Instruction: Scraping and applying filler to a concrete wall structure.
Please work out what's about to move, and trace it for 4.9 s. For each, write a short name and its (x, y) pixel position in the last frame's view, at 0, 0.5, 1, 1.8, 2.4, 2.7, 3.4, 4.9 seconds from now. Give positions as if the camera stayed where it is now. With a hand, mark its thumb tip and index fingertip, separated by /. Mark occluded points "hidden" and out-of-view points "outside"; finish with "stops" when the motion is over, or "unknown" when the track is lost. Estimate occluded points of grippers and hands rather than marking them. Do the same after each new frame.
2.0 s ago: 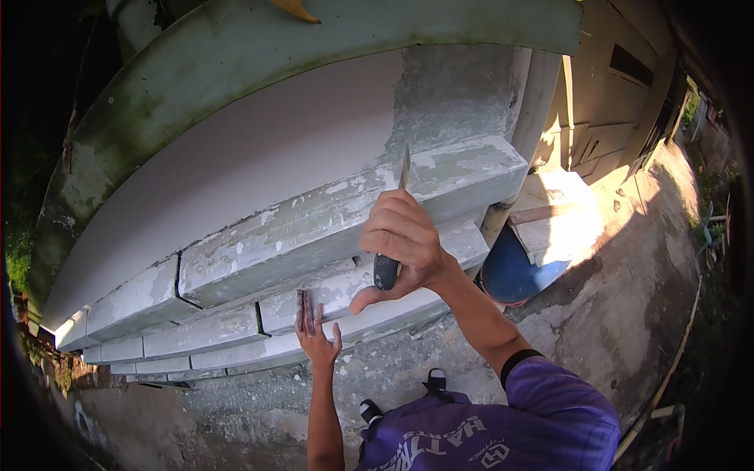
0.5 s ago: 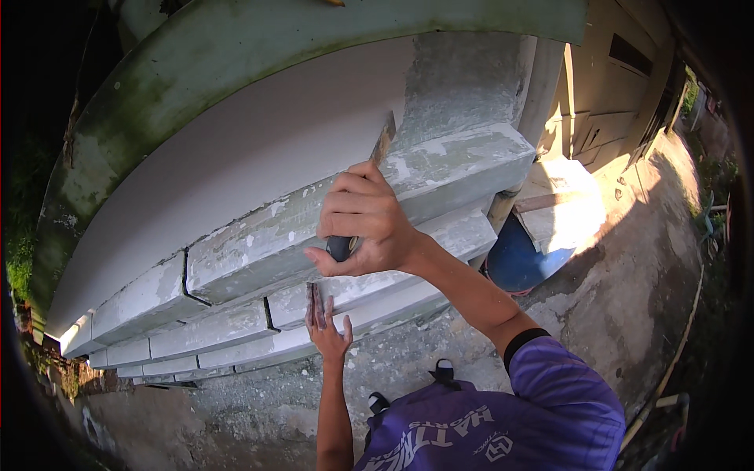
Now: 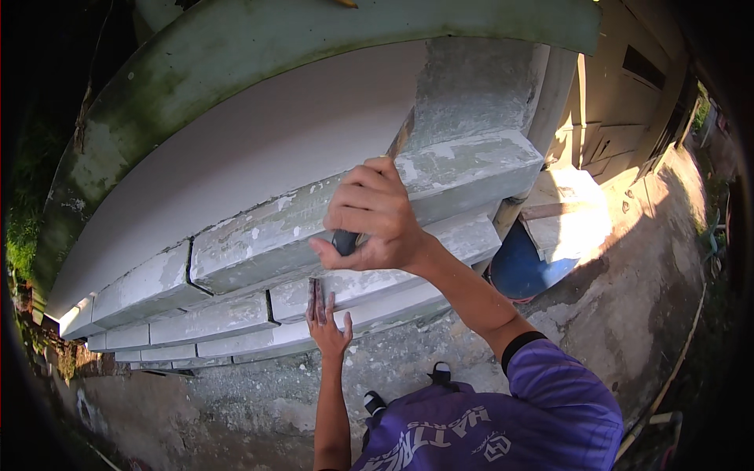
putty knife with black and yellow handle: (379, 177) (392, 191) (381, 183) (385, 195) (451, 175) (457, 162) (410, 174) (381, 184)
right hand: (318, 256)/(338, 248) (342, 247)/(360, 239) (333, 267)/(351, 254) (347, 290)/(367, 271) (456, 232)/(455, 225) (518, 186)/(503, 212) (409, 193)/(422, 210) (334, 263)/(362, 239)

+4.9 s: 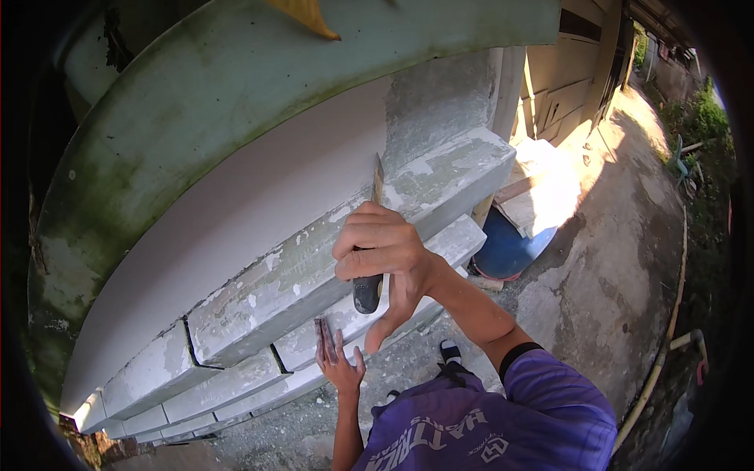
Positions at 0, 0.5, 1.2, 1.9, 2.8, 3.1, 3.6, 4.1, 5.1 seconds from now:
putty knife with black and yellow handle: (375, 221) (380, 225) (377, 202) (366, 213) (387, 228) (372, 222) (374, 244) (363, 230) (395, 188)
right hand: (348, 313)/(371, 282) (359, 298)/(376, 284) (347, 279)/(368, 263) (328, 289)/(353, 266) (361, 308)/(387, 292) (345, 321)/(372, 302) (350, 349)/(375, 319) (334, 331)/(359, 310) (353, 251)/(378, 236)

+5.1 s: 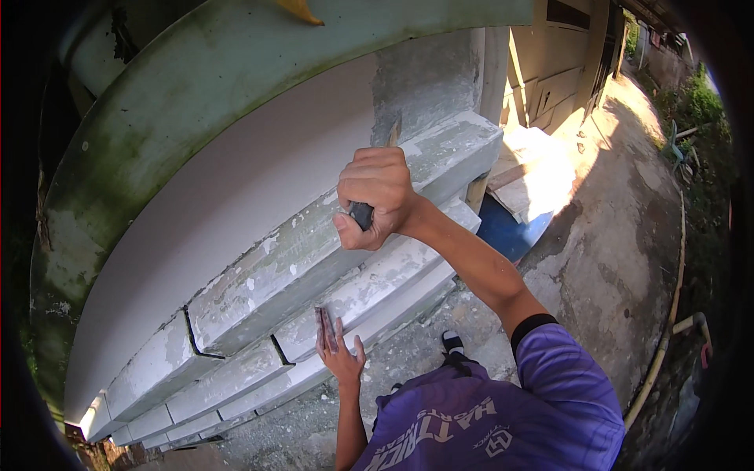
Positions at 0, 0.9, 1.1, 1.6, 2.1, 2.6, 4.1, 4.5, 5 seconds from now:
putty knife with black and yellow handle: (381, 167) (466, 175) (466, 186) (537, 171) (587, 211) (578, 261) (440, 136) (437, 140) (432, 141)
folded reddish sandpaper: (325, 329) (322, 332) (319, 334) (296, 310) (425, 129) (464, 281) (314, 365) (286, 363) (282, 352)
left hand: (355, 339)/(337, 319) (354, 339)/(336, 321) (355, 338)/(334, 322) (354, 288)/(317, 271) (489, 154)/(442, 140) (496, 294)/(490, 298) (323, 338)/(300, 353) (285, 328)/(273, 352) (290, 320)/(273, 337)
right hand: (344, 229)/(367, 214) (501, 214)/(492, 194) (488, 216)/(486, 201) (558, 198)/(540, 185) (600, 228)/(589, 219) (581, 275)/(580, 263) (467, 145)/(453, 126) (455, 147)/(442, 126) (451, 152)/(442, 128)

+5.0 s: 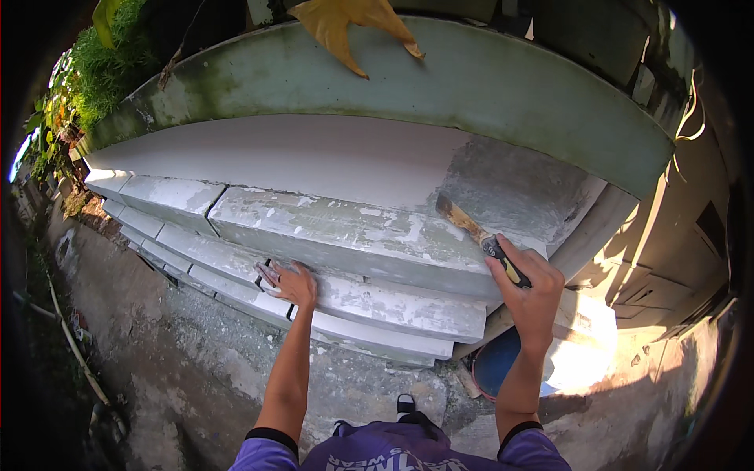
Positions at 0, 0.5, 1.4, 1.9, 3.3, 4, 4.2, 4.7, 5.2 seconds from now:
putty knife with black and yellow handle: (485, 240) (477, 244) (488, 232) (504, 226) (502, 228) (521, 227) (499, 232) (497, 221) (519, 233)
right hand: (493, 262)/(502, 237) (485, 262)/(497, 240) (498, 253)/(510, 232) (508, 244)/(518, 226) (516, 247)/(533, 236) (523, 242)/(542, 239) (505, 246)/(526, 239) (504, 239)/(526, 234) (519, 246)/(538, 248)

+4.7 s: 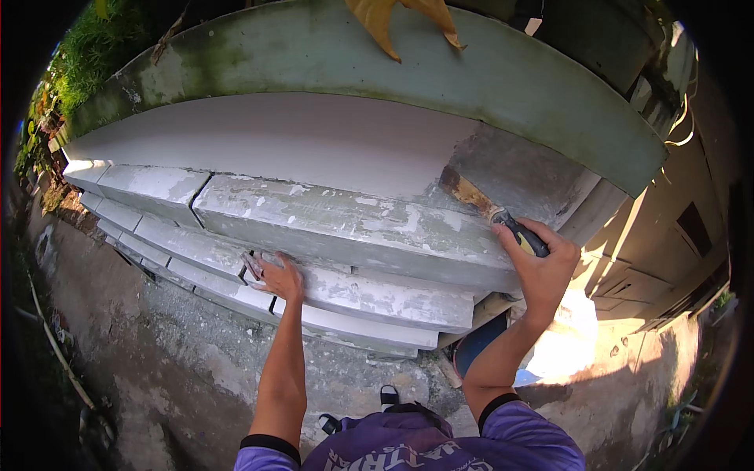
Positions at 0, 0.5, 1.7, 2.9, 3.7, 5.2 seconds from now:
putty knife with black and yellow handle: (495, 213) (516, 225) (544, 213) (538, 211) (528, 180) (513, 195)
right hand: (502, 231)/(522, 227) (517, 237)/(534, 240) (544, 224)/(561, 230) (544, 221)/(556, 225) (539, 201)/(556, 208) (524, 216)/(542, 223)

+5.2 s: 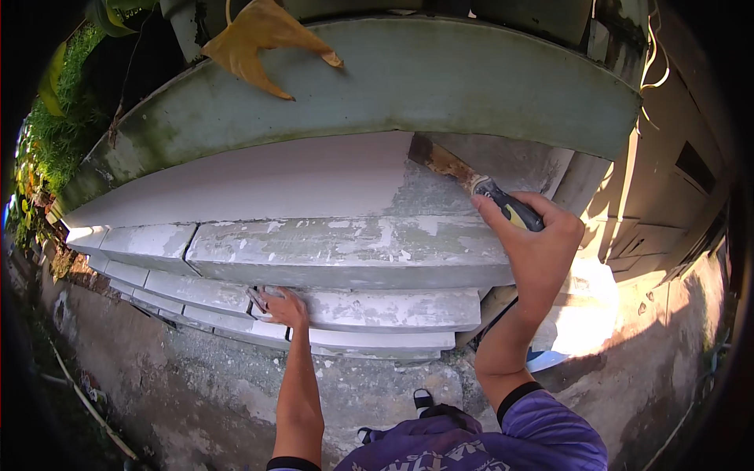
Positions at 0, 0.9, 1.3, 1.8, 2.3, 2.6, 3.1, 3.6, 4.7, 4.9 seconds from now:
putty knife with black and yellow handle: (478, 185) (473, 196) (465, 205) (475, 213) (480, 228) (473, 227) (465, 216) (493, 227) (471, 199) (478, 185)
right hand: (494, 205)/(518, 207) (489, 219)/(514, 217) (476, 225)/(502, 222) (479, 227)/(506, 227) (484, 243)/(509, 242) (480, 241)/(505, 240) (472, 234)/(498, 235) (480, 242)/(506, 240) (480, 221)/(507, 219) (491, 206)/(518, 210)

